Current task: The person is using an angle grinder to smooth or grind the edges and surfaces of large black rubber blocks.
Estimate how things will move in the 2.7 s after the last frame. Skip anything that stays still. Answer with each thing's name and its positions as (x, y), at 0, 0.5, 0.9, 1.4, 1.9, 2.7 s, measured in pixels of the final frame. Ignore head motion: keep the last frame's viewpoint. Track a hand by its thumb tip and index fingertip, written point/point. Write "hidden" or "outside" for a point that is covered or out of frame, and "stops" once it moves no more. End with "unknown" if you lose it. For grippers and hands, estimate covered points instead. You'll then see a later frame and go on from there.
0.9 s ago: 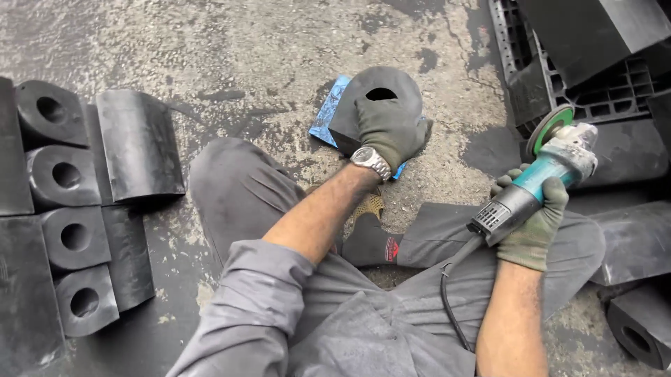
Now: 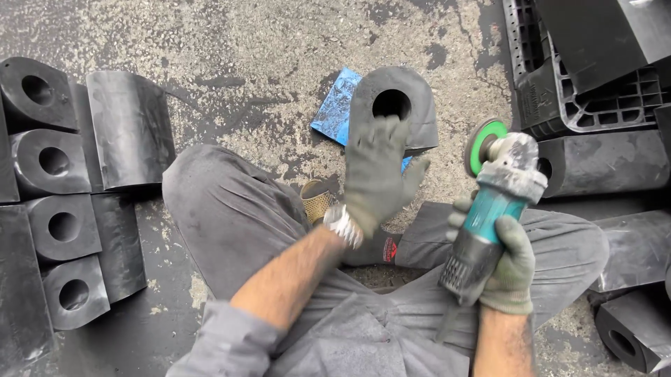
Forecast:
teal angle grinder with green disc: (493, 209) (404, 231) (397, 229) (404, 227) (406, 226) (441, 225)
left hand: (431, 166)/(405, 137) (386, 253)/(394, 263) (379, 248)/(390, 262) (388, 245)/(402, 249) (392, 246)/(407, 254) (416, 247)/(419, 263)
right hand: (506, 219)/(476, 194) (399, 242)/(397, 225) (390, 242)/(391, 225) (403, 239)/(404, 222) (406, 241)/(405, 225) (428, 234)/(426, 220)

